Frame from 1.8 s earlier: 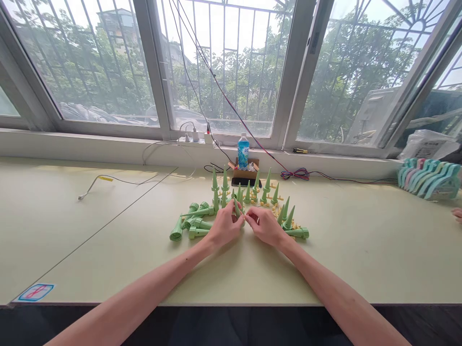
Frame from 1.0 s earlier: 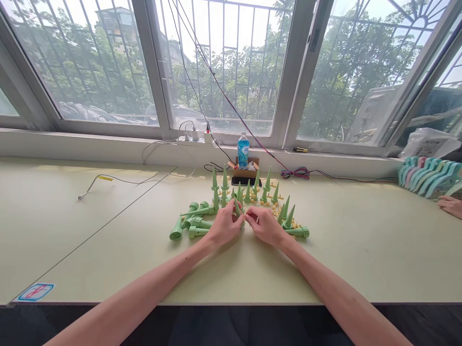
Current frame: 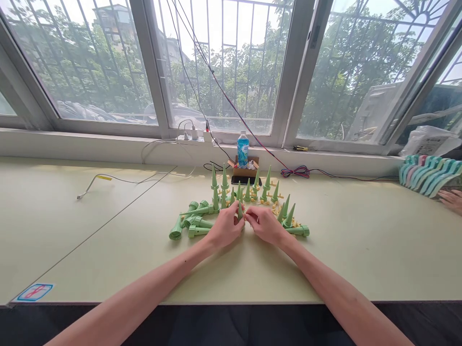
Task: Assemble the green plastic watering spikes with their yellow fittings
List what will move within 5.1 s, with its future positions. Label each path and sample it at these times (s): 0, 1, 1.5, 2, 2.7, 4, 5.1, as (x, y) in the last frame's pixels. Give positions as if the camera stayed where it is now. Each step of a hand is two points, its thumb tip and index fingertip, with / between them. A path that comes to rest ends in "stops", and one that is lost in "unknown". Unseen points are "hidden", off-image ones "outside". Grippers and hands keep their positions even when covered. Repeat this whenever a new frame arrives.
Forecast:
left hand: (244, 218)/(244, 216) (245, 216)/(243, 217) (245, 215)/(243, 216) (243, 210)/(240, 209) (243, 212)/(241, 211) (245, 207)/(240, 210) (251, 213)/(245, 214)
right hand: (246, 215)/(249, 224) (245, 212)/(246, 220) (245, 210)/(244, 218) (245, 213)/(244, 215) (246, 213)/(250, 223) stops

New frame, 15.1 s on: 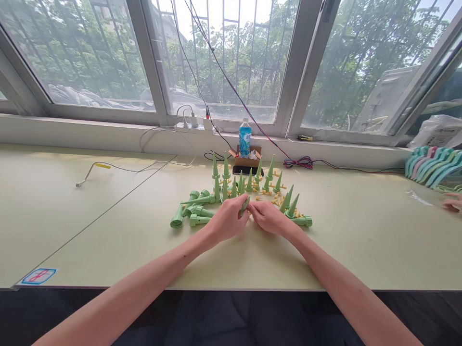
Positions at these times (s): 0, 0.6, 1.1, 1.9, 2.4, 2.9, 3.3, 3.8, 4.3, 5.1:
left hand: (245, 212)/(245, 213) (245, 211)/(246, 213) (245, 212)/(247, 212) (246, 203)/(246, 203) (247, 203)/(246, 203) (248, 200)/(245, 203) (245, 197)/(242, 200) (245, 192)/(242, 202) (248, 196)/(243, 206) (253, 203)/(250, 209)

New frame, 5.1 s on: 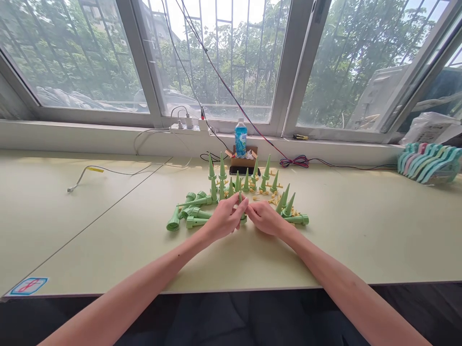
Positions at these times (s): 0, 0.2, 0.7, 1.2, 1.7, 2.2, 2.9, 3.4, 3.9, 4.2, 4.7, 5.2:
left hand: (250, 203)/(246, 210) (250, 203)/(247, 210) (251, 205)/(247, 211) (253, 207)/(248, 211) (251, 207)/(247, 211) (247, 202)/(242, 210) (244, 196)/(240, 204) stops
right hand: (243, 204)/(250, 225) (242, 206)/(249, 225) (243, 206)/(247, 225) (244, 208)/(251, 223) (244, 211)/(251, 222) (242, 209)/(251, 223) (244, 202)/(252, 215) (243, 201)/(252, 213) (245, 202)/(254, 213) (244, 201)/(253, 213) stops

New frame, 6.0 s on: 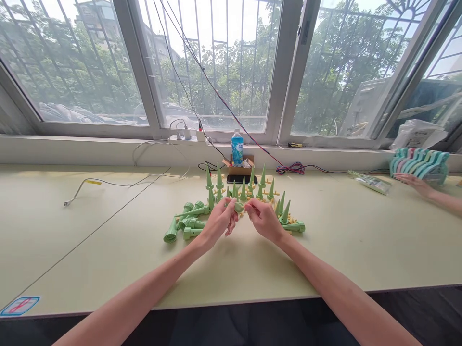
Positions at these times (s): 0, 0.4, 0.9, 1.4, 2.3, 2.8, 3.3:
green plastic watering spike: (238, 207) (244, 213) (243, 209) (238, 212) (243, 205) stops
left hand: (239, 200)/(237, 208) (245, 209)/(240, 202) (236, 198)/(236, 205) (233, 196)/(235, 226) (247, 208)/(243, 214) (247, 210)/(243, 209) (241, 200)/(239, 210)

